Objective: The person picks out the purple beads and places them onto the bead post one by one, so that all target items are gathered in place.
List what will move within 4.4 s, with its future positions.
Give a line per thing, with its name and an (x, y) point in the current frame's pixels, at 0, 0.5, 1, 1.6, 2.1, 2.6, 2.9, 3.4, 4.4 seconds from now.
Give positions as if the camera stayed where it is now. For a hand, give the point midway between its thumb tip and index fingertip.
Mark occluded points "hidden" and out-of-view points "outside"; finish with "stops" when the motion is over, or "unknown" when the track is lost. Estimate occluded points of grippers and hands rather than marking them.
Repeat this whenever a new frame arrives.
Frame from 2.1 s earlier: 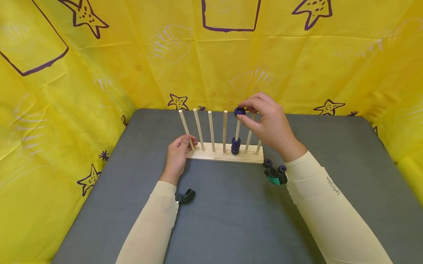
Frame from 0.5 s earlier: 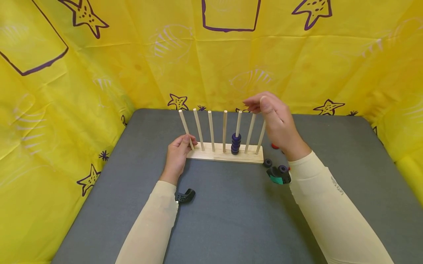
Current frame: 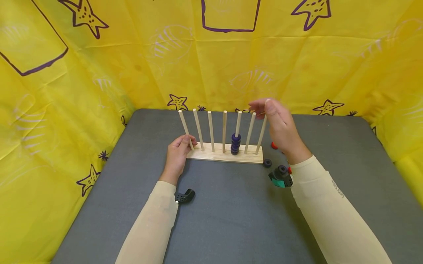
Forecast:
right hand: (256, 103) (263, 111) (269, 117) (274, 125) (278, 135) (284, 143) (289, 147) (289, 156) (280, 170)

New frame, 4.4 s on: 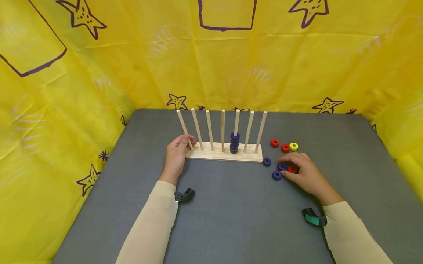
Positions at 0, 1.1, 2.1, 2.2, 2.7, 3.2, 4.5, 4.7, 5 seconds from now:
purple bead: (282, 167) (285, 162) (286, 159) (286, 159) (285, 159) (284, 157) (277, 150) (275, 147) (270, 143)
right hand: (279, 168) (282, 162) (283, 161) (283, 161) (282, 161) (281, 160) (273, 153) (270, 150) (267, 146)

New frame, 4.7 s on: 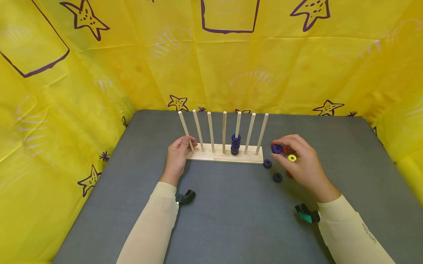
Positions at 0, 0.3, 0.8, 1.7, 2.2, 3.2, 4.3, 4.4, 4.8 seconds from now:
purple bead: (276, 149) (272, 145) (266, 138) (250, 123) (246, 116) (241, 112) stops
right hand: (272, 151) (268, 148) (262, 140) (246, 124) (242, 117) (237, 113) stops

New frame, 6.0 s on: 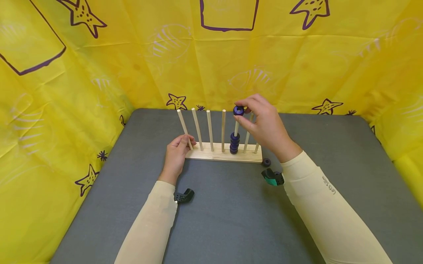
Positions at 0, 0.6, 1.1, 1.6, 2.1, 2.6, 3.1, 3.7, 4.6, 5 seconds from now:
purple bead: (239, 111) (238, 112) (238, 113) (238, 113) (236, 132) stops
right hand: (233, 111) (233, 112) (233, 114) (233, 114) (233, 113) (242, 108) (257, 105) (266, 111) (274, 128) (275, 135)

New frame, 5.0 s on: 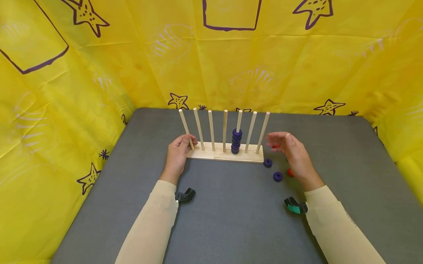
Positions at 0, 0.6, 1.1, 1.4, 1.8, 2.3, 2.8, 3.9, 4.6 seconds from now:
purple bead: (268, 163) (268, 163) (268, 163) (269, 162) (268, 161) (268, 161) (268, 159) (269, 156) (270, 152)
right hand: (277, 135) (273, 145) (265, 155) (264, 159) (264, 160) (264, 161) (264, 159) (266, 156) (265, 152)

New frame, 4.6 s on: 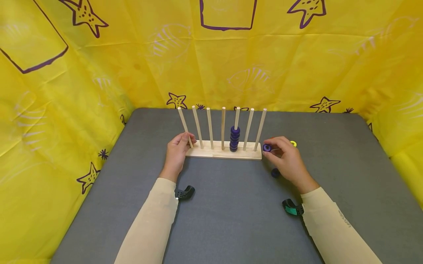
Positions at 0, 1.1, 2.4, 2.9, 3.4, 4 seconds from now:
purple bead: (267, 147) (260, 123) (245, 112) (240, 109) stops
right hand: (263, 149) (256, 124) (241, 112) (237, 108) stops

